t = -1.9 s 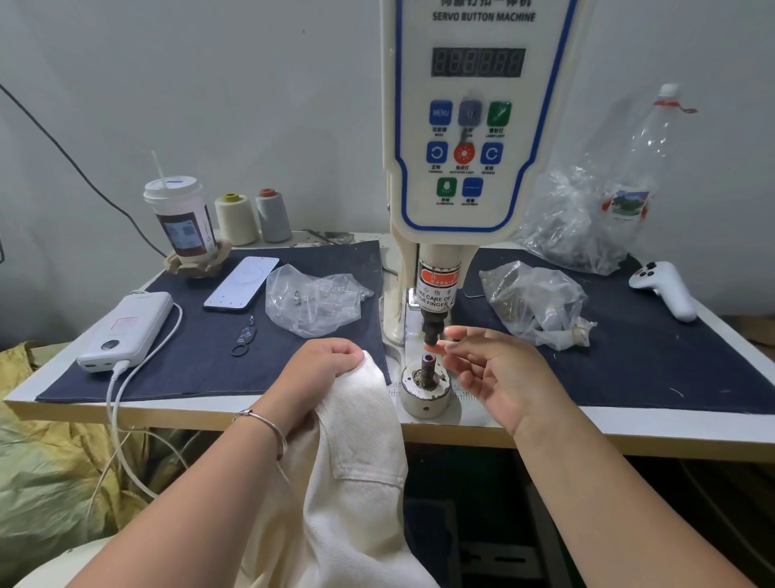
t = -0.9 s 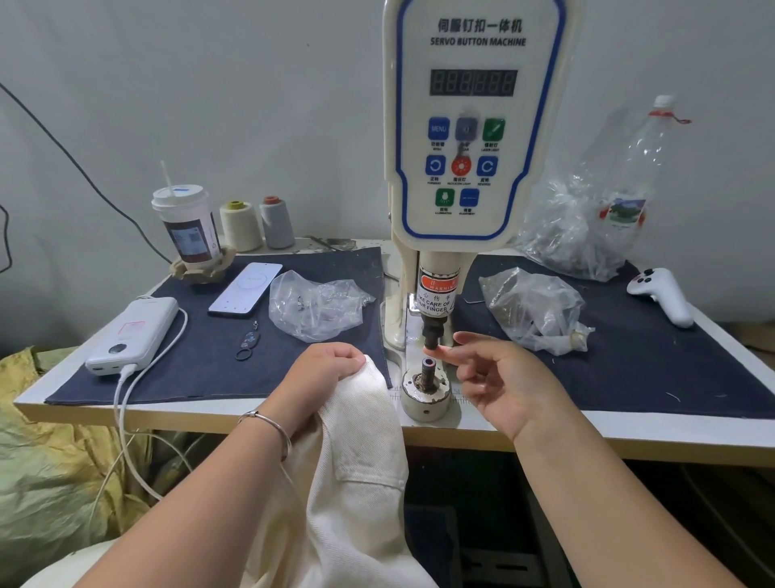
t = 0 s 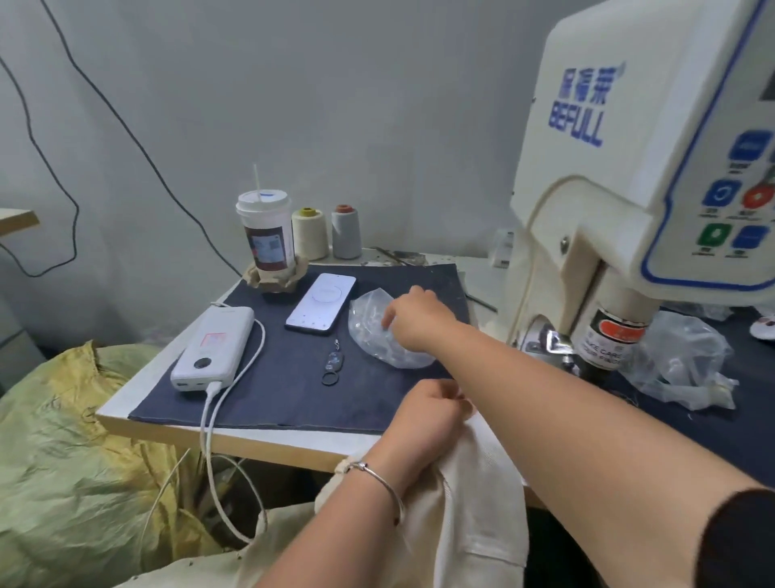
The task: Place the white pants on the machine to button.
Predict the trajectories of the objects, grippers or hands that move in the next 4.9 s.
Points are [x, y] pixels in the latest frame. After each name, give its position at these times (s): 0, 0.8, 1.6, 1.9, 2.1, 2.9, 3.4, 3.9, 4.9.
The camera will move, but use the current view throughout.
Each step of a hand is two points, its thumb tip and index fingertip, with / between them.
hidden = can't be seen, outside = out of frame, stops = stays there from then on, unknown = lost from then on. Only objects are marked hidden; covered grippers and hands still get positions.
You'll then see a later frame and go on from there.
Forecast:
white pants: [466, 521] [460, 490] [461, 500] [457, 520] [462, 530] [470, 474] [474, 489] [472, 493] [471, 507]
left hand: [470, 408]/[484, 418] [464, 411]/[472, 417] [475, 407]/[487, 410] [474, 407]/[474, 413] [456, 392]/[476, 409] [473, 404]/[477, 422] stops
right hand: [401, 320]/[386, 315] [398, 322]/[386, 316] [396, 310]/[396, 301] [410, 325]/[412, 325] [458, 387]/[459, 386] [627, 427]/[644, 430] [643, 419]/[637, 422] [643, 424]/[647, 420] [572, 407]/[577, 410]

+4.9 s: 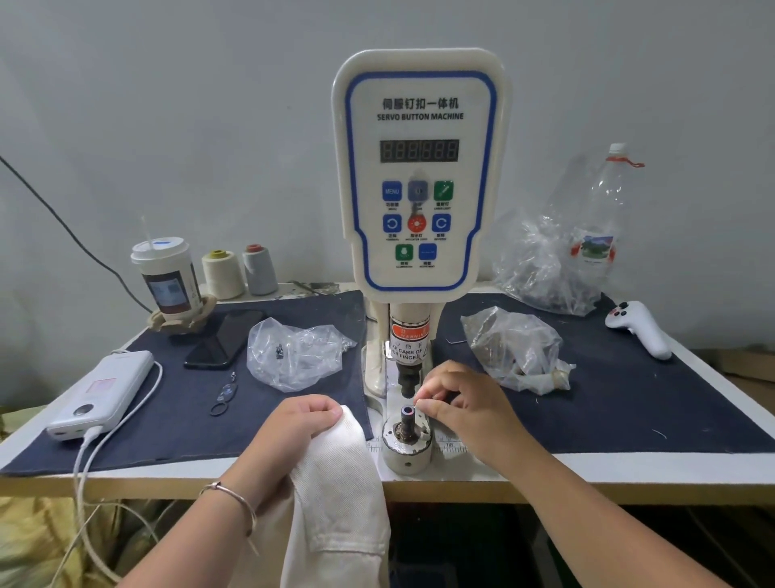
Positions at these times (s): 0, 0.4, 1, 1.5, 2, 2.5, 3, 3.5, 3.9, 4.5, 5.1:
white pants: [329, 509] [329, 508] [329, 514] [353, 584] [390, 570] [391, 515] [393, 514] [392, 512] [393, 515] [395, 511] [384, 564]
small metal rivet cap: hidden hidden hidden hidden hidden hidden hidden hidden hidden [407, 408] [406, 443]
left hand: [342, 411]/[343, 430] [340, 411]/[344, 429] [341, 412]/[344, 429] [402, 511]/[415, 519] [362, 486]/[345, 492] [382, 409]/[366, 426] [375, 415]/[368, 432] [375, 419]/[368, 434] [375, 419]/[368, 435] [374, 420]/[365, 436] [359, 451]/[347, 467]
right hand: [415, 404]/[417, 406] [405, 402]/[416, 397] [415, 401]/[417, 401] [424, 509]/[384, 469] [476, 466]/[477, 476] [447, 407]/[454, 422] [446, 417]/[454, 428] [449, 420]/[452, 429] [449, 420]/[453, 431] [448, 421]/[452, 431] [463, 445]/[471, 457]

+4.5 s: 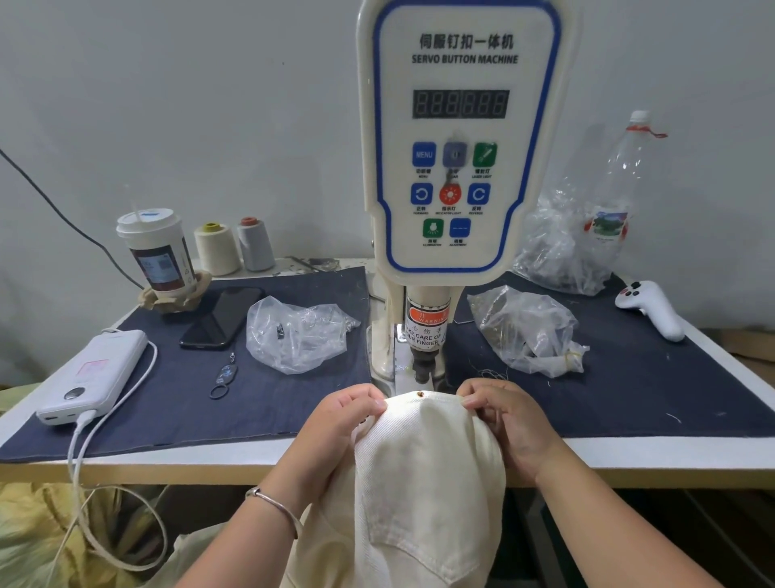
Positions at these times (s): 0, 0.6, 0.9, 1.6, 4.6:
white pants: [409, 500] [408, 570] outside outside hidden
small metal rivet cap: [420, 394] [426, 435] [448, 498] [644, 378] hidden
left hand: [386, 406]/[377, 423] [377, 444]/[363, 460] [307, 491]/[338, 457] [104, 510]/[182, 454] unknown
right hand: [463, 407]/[467, 417] [488, 437]/[496, 450] [534, 479]/[549, 497] outside outside

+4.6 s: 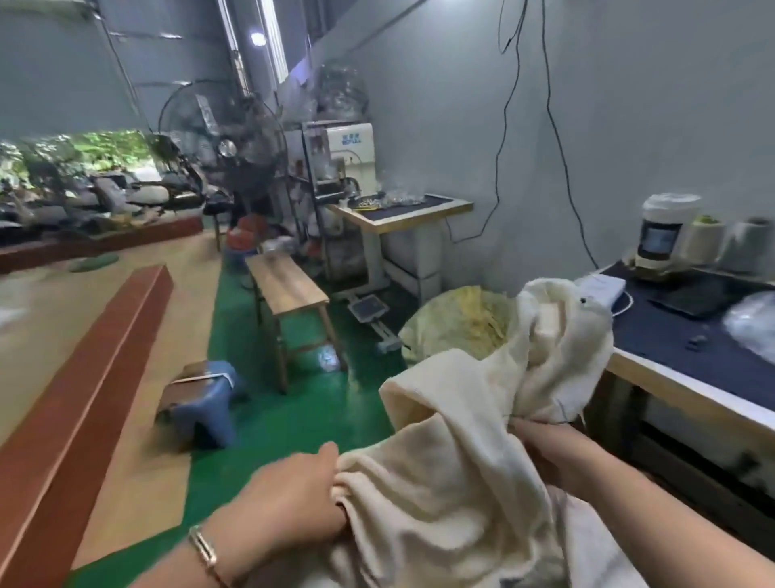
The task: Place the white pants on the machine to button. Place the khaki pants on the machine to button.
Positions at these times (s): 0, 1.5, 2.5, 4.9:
white pants: [472, 467] [502, 495] outside outside
left hand: [353, 500]/[331, 485] [512, 541]/[526, 489] outside unknown
right hand: [498, 432]/[497, 430] [565, 481]/[554, 464] outside unknown

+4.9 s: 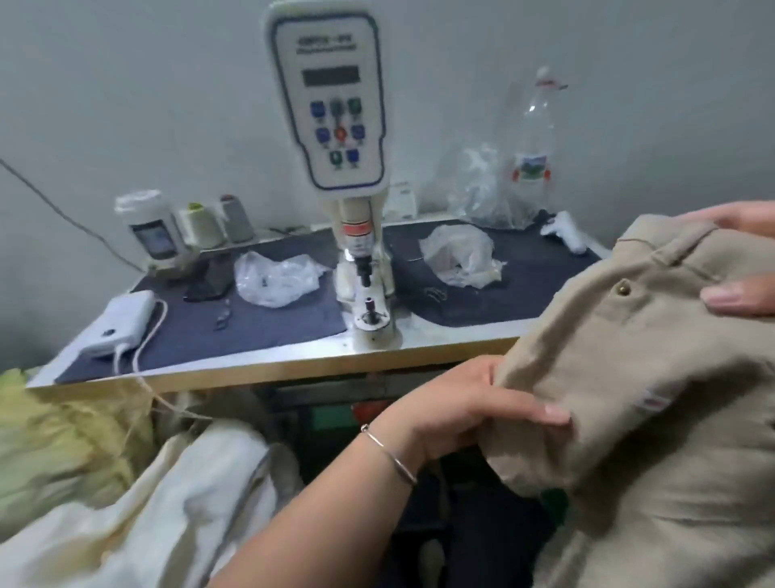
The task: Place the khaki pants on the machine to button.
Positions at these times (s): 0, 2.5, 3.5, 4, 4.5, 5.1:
white pants: [170, 515] outside outside outside stops
khaki pants: [660, 394] outside outside [345, 418] [389, 403] [396, 377]
left hand: [560, 414]/[579, 392] outside outside [261, 309]/[289, 299] [294, 353]/[300, 351] [360, 384]/[330, 396]

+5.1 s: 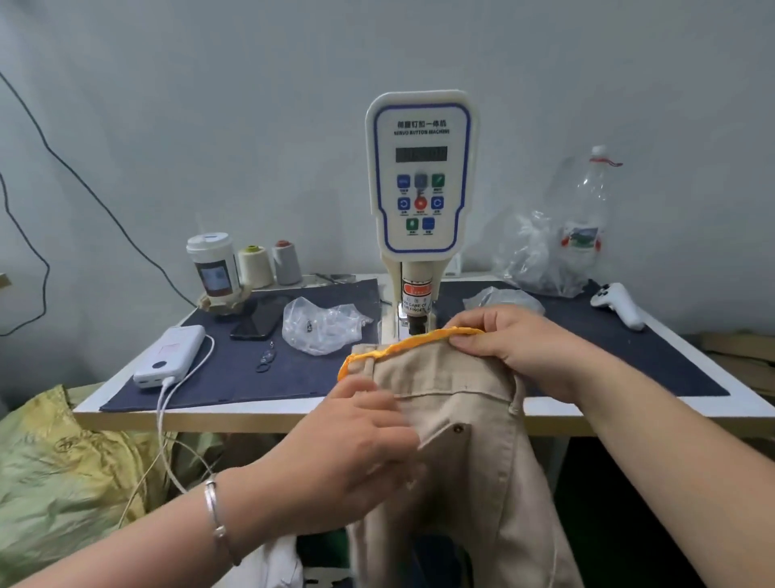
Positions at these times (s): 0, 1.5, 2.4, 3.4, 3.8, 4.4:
khaki pants: [460, 455] [340, 426] [341, 419] [344, 417] [344, 420] [345, 424]
left hand: [422, 458]/[390, 467] [333, 339]/[332, 357] stops
right hand: [445, 346]/[434, 348] [503, 335]/[499, 337] [503, 336]/[503, 338] [432, 345]/[431, 342] [420, 351]/[418, 341] [429, 350]/[432, 338]

